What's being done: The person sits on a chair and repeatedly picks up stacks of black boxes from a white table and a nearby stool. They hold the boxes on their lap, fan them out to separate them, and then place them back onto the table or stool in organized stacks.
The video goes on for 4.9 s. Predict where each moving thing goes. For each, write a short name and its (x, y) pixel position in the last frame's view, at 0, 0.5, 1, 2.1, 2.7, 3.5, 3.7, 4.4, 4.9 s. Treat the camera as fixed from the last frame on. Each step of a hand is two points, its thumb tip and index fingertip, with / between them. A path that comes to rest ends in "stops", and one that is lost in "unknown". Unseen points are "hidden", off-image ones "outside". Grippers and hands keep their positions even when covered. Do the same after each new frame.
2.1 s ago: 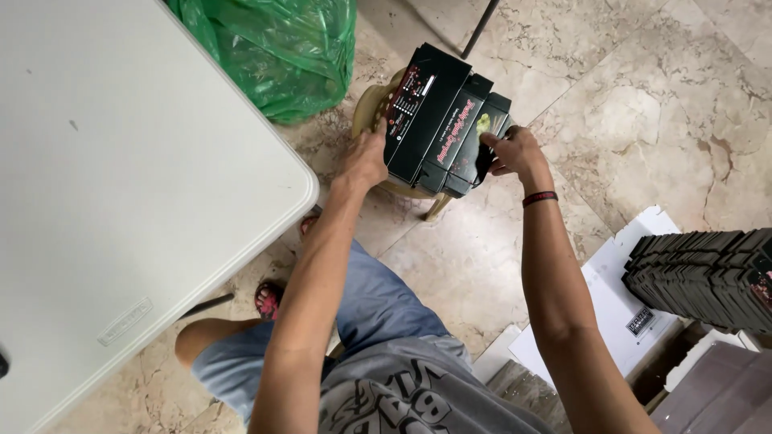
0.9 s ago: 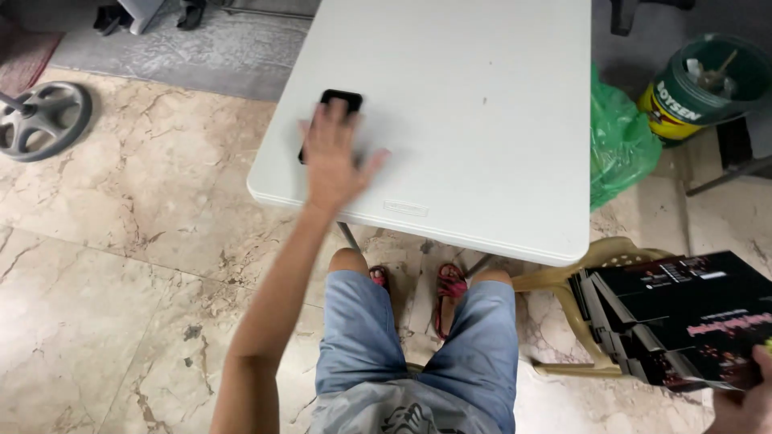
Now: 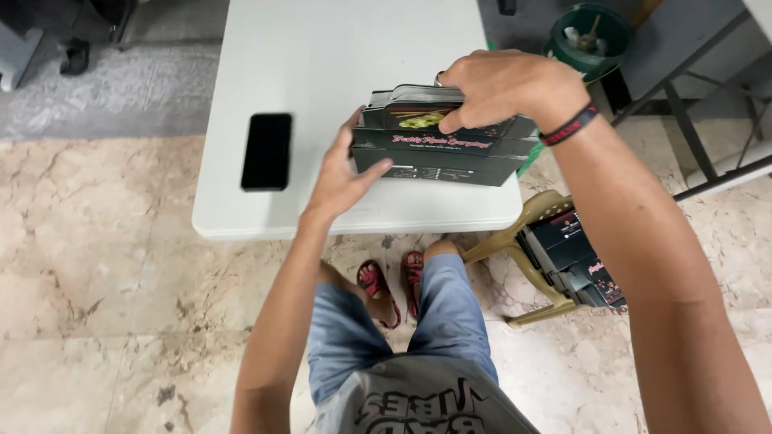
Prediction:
stack of flat black printed boxes: (440, 139) (435, 136) (443, 138) (439, 155) (401, 293) (372, 349) (369, 343) (358, 364) (362, 358)
left hand: (390, 161)/(362, 105) (383, 159)/(355, 117) (395, 158)/(375, 132) (390, 172)/(359, 128) (380, 313)/(359, 321) (351, 342)/(338, 346) (346, 337)/(339, 338) (306, 309)/(283, 283) (327, 304)/(316, 325)
right hand: (439, 127)/(443, 73) (476, 133)/(489, 89) (606, 69)/(563, 120) (413, 163)/(439, 141) (426, 279)/(446, 299) (377, 301)/(391, 286) (370, 307)/(399, 290) (350, 333)/(369, 307) (347, 336)/(365, 311)

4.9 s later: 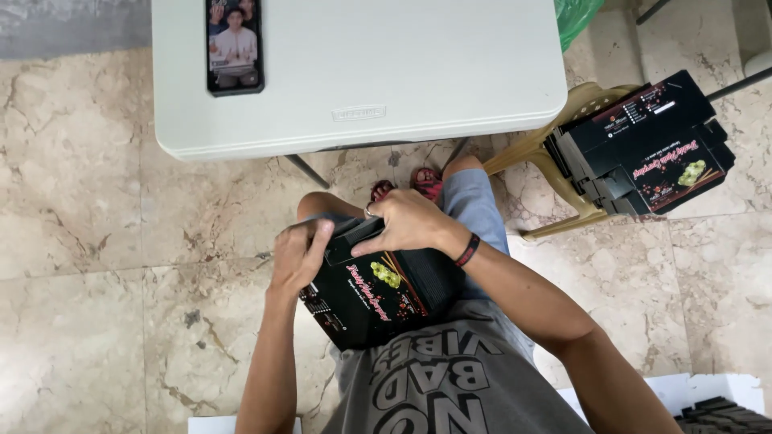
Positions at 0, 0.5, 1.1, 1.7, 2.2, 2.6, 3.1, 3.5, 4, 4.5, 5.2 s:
left hand: (331, 224)/(322, 247) (322, 227)/(343, 227) (332, 210)/(315, 248) (314, 217)/(306, 258) (288, 235)/(297, 270) (288, 243)/(299, 275) (289, 241)/(295, 274) stops
right hand: (357, 258)/(376, 229) (354, 260)/(374, 230) (346, 259)/(377, 232) (359, 264)/(378, 238) (427, 292)/(407, 274) (427, 293)/(410, 279) (426, 254)/(410, 223) (423, 285)/(404, 253) (422, 277)/(404, 248) (428, 289)/(402, 251) (420, 279)/(400, 248)

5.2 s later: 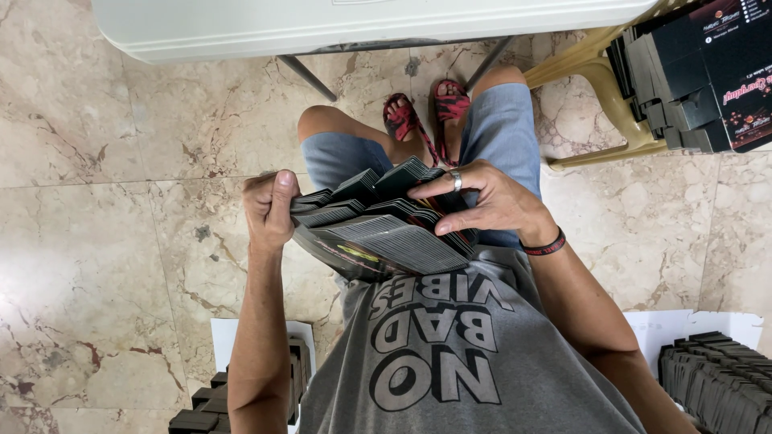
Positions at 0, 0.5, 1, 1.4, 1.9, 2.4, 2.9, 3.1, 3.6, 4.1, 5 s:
right hand: (435, 230)/(413, 191) (429, 250)/(405, 203) (428, 233)/(408, 197) (430, 207)/(406, 192) (421, 237)/(404, 190) (424, 217)/(402, 195) (418, 231)/(405, 192) (417, 205)/(402, 197) (412, 238)/(396, 196) (411, 204)/(394, 200) (409, 210)/(396, 197)

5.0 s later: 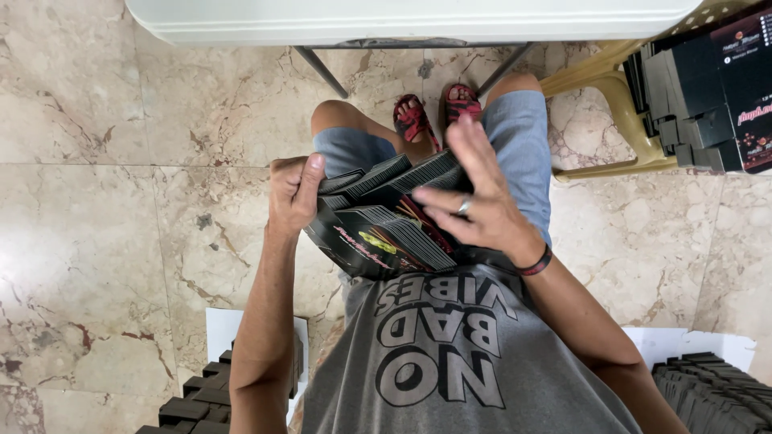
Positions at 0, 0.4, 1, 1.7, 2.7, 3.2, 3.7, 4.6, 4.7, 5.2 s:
stack of flat black printed boxes: (386, 215) (380, 216) (369, 221) (371, 224) (372, 220) (375, 219) (372, 222) (373, 218) (372, 219) (387, 222)
left hand: (315, 154)/(311, 196) (312, 154)/(312, 194) (304, 163)/(310, 197) (307, 160)/(308, 197) (307, 161)/(311, 195) (306, 161)/(310, 196) (305, 160)/(308, 196) (309, 161)/(314, 193) (308, 161)/(314, 193) (323, 152)/(344, 170)
right hand: (426, 208)/(415, 194) (414, 245)/(406, 196) (406, 239)/(395, 203) (409, 229)/(390, 210) (401, 246)/(392, 208) unknown

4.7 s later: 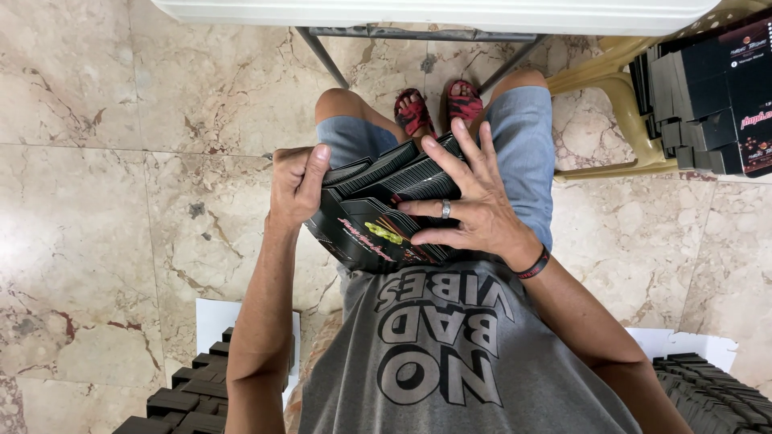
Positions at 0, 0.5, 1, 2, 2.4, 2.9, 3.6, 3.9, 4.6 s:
stack of flat black printed boxes: (384, 207) (394, 207) (378, 200) outside outside outside outside outside outside
left hand: (317, 146)/(322, 181) (336, 136)/(354, 157) (337, 199)/(323, 154) outside outside outside outside outside (731, 60)/(716, 48)
right hand: (408, 240)/(400, 211) (454, 206)/(501, 129) (453, 228)/(442, 201) outside outside outside outside outside outside

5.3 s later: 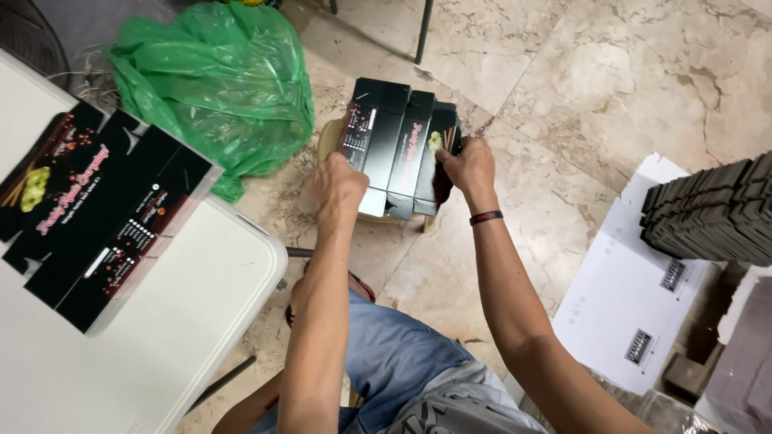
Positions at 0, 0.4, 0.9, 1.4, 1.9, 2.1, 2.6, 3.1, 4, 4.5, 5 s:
stack of flat black printed boxes: (398, 149) (408, 159) (219, 338) outside outside (41, 433) outside outside outside outside outside
left hand: (358, 176)/(351, 176) (391, 174)/(384, 188) (223, 378)/(138, 371) outside outside outside outside outside outside outside outside
right hand: (436, 155)/(455, 148) (455, 156)/(476, 143) (322, 324)/(349, 298) outside outside outside outside outside outside outside outside

